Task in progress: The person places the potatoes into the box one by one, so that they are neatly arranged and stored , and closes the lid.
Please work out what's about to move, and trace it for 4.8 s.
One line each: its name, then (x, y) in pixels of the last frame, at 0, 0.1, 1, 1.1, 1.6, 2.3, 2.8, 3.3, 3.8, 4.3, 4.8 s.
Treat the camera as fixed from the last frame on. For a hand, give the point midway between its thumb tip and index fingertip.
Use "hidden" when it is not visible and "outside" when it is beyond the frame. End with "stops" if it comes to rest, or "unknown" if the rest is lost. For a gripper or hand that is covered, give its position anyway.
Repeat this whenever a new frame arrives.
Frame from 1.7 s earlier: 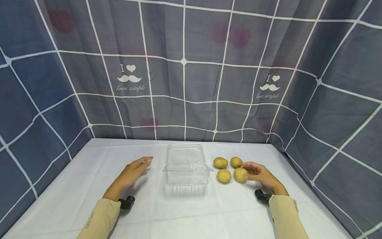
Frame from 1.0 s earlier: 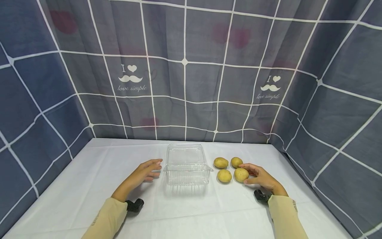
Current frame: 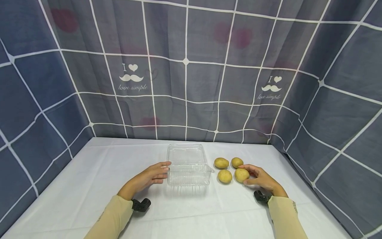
yellow potato: (242, 175) (242, 175) (243, 174) (243, 174) (243, 171) (239, 165) (235, 165) (230, 165) (223, 166) (219, 167) (214, 169)
left hand: (167, 168) (167, 169) (169, 174) stops
right hand: (241, 177) (241, 177) (242, 175) (242, 174) (244, 172) (239, 166) (234, 166) (229, 166) (223, 167) (218, 168) (213, 170)

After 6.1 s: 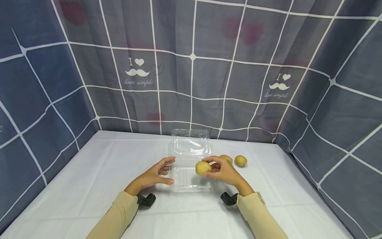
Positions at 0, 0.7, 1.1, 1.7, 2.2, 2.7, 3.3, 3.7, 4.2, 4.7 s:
yellow potato: (203, 168) (195, 169) (190, 170) (184, 175) (182, 178) stops
right hand: (202, 170) (194, 170) (189, 171) (182, 175) (180, 180) (180, 181) (181, 178) (182, 174) (184, 170) (190, 166)

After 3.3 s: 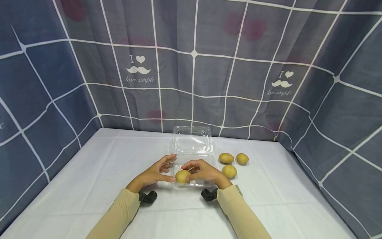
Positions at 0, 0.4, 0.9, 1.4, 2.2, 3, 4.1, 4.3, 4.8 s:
right hand: (182, 176) (183, 172) (185, 168) (191, 164) (204, 156) (217, 150) (238, 147) (240, 148) (243, 152)

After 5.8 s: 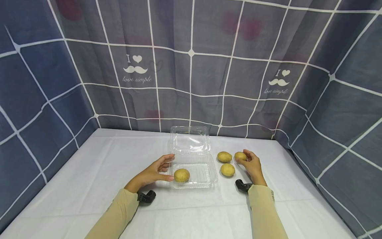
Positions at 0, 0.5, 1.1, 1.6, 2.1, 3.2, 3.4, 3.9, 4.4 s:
small yellow potato: (241, 157) (240, 157) (241, 156) (239, 153) (235, 151) (222, 152) (220, 152) (216, 153) (211, 154)
right hand: (241, 156) (240, 157) (240, 156) (238, 152) (234, 150) (220, 152) (219, 152) (214, 153) (209, 155)

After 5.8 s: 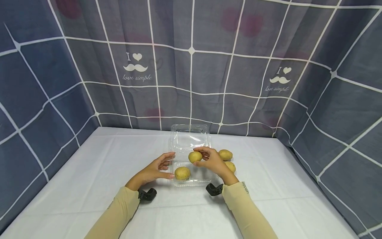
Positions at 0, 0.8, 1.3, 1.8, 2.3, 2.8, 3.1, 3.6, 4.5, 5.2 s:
small yellow potato: (195, 157) (189, 159) (187, 160) (183, 160) (179, 162) stops
right hand: (192, 158) (188, 160) (185, 160) (181, 161) (181, 162) (181, 162) (182, 162) (186, 160) (196, 156) (209, 151)

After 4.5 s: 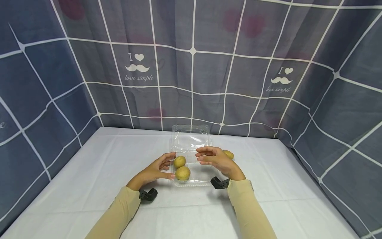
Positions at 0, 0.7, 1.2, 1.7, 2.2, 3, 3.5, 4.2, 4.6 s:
right hand: (197, 156) (210, 151) (217, 151) (223, 153) (227, 157) (229, 164) (228, 169) stops

